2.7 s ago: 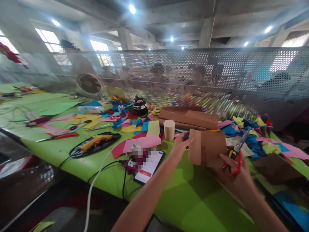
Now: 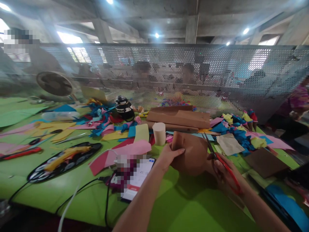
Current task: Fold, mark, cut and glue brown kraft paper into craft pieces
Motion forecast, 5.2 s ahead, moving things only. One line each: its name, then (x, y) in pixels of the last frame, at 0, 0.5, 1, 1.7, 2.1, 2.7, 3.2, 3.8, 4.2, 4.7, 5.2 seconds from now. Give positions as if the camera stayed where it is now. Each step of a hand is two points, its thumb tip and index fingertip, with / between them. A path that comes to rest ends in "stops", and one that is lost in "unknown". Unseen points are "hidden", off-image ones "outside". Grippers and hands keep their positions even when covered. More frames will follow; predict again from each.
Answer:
red-handled scissors: (219, 160) (219, 160) (220, 162) (226, 157) (220, 156) (219, 159) (218, 162) (217, 166) (217, 166) (215, 167) (217, 169)
brown kraft paper piece: (191, 153) (190, 154) (187, 154) (188, 160) (198, 176) (194, 170) (187, 169) (187, 170) (187, 170) (181, 172) (177, 174)
brown kraft paper offcut: (225, 186) (226, 187) (227, 186) (227, 185) (232, 196) (232, 197) (226, 188) stops
left hand: (186, 150)/(183, 145) (185, 150)/(182, 145) (183, 150)/(181, 145) (185, 155)/(184, 148) (191, 162)/(191, 159) (187, 147)/(186, 147) (182, 145)/(181, 145) (183, 146)/(183, 145) (184, 146)/(183, 145) (180, 146)/(181, 146) (179, 148)/(180, 148)
right hand: (214, 160)/(209, 159) (213, 161)/(210, 161) (212, 163)/(210, 162) (217, 156)/(215, 154) (209, 165)/(210, 153) (209, 164)/(210, 156) unknown

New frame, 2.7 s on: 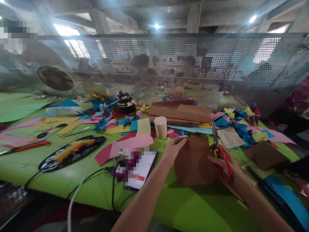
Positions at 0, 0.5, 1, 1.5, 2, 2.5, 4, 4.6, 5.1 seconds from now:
red-handled scissors: (220, 151) (218, 154) (217, 157) (217, 157) (215, 159) (217, 161) (216, 157) stops
brown kraft paper piece: (195, 161) (187, 160) (187, 161) (188, 161) (182, 163) (178, 164) (187, 161) stops
brown kraft paper offcut: (231, 186) (225, 178) (225, 179) stops
left hand: (188, 139)/(187, 139) (183, 137)/(182, 138) (184, 138)/(184, 138) (185, 138)/(184, 138) (181, 139)/(182, 139) (180, 140)/(181, 140) (183, 138)/(183, 138) stops

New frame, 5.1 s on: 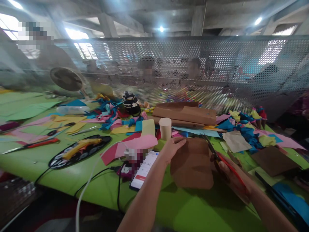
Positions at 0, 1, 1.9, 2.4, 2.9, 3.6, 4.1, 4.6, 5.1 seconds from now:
red-handled scissors: (221, 160) (221, 160) (222, 161) hidden hidden (221, 159) (222, 160) (222, 159) (227, 152)
brown kraft paper piece: (192, 163) (192, 163) (189, 164) (194, 163) (194, 162) (195, 162) (194, 163) (193, 163) (199, 160)
right hand: (219, 162)/(210, 149) (218, 162)/(209, 156) (215, 164)/(213, 161) unknown

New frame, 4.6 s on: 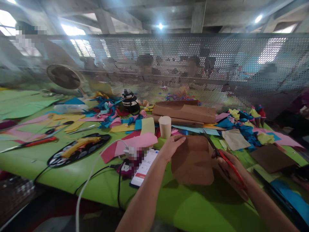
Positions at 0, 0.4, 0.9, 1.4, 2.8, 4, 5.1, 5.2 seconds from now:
red-handled scissors: (222, 157) (227, 150) (232, 148) (226, 157) (225, 169) stops
brown kraft paper piece: (193, 160) (199, 157) (203, 155) (192, 143) (211, 152) (213, 150) (210, 155) (211, 155)
left hand: (187, 137)/(187, 138) (188, 136)/(188, 137) (193, 140)/(194, 139) (182, 132)/(181, 130) (206, 152)/(208, 149) (208, 154)/(207, 147) (211, 154)/(210, 152) (211, 155)/(210, 151)
right hand: (216, 157)/(213, 157) (215, 158)/(217, 148) (218, 155)/(221, 146) (227, 160)/(222, 149) (220, 151)/(219, 151) (225, 150)/(227, 149) (216, 154)/(215, 152) (218, 153)/(217, 154)

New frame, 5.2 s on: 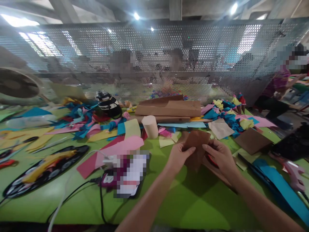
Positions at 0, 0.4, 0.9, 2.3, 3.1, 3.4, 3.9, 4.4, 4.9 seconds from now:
brown kraft paper piece: (197, 149) (197, 151) (197, 151) (195, 147) (196, 150) (199, 151) (201, 154) (195, 148) (197, 148)
left hand: (197, 149)/(197, 145) (194, 144)/(197, 144) (196, 146)/(198, 145) (192, 143)/(193, 145) (191, 143)/(192, 146) (194, 144)/(195, 147) (197, 146)/(199, 148) (192, 142)/(193, 145) (192, 146)/(194, 144)
right hand: (203, 146)/(203, 147) (203, 146)/(204, 148) (205, 146)/(203, 144) (197, 152)/(197, 150) (199, 148)/(196, 147) (205, 144)/(202, 144) (209, 139)/(207, 142) (200, 148)/(199, 147) (203, 147)/(202, 140)

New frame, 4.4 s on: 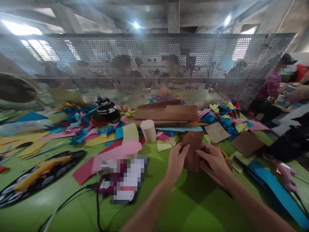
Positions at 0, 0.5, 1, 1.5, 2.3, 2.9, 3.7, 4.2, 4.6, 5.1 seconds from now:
brown kraft paper piece: (193, 151) (194, 151) (196, 157) (191, 158) (194, 146) stops
left hand: (190, 145)/(191, 148) (190, 149)/(192, 148) (186, 152)/(190, 150) (184, 150)/(185, 148) (193, 150)/(192, 145) (193, 149)/(193, 146) (193, 150)/(192, 146) (191, 147)/(190, 146) (193, 151)/(191, 149) (194, 152)/(194, 145)
right hand: (197, 151)/(197, 150) (200, 150)/(199, 143) (203, 150)/(202, 148) (203, 153)/(197, 153) (200, 151)/(198, 149) (200, 150)/(198, 149) (195, 155)/(192, 151) (195, 156)/(193, 156) (198, 152)/(196, 149) (203, 149)/(203, 147)

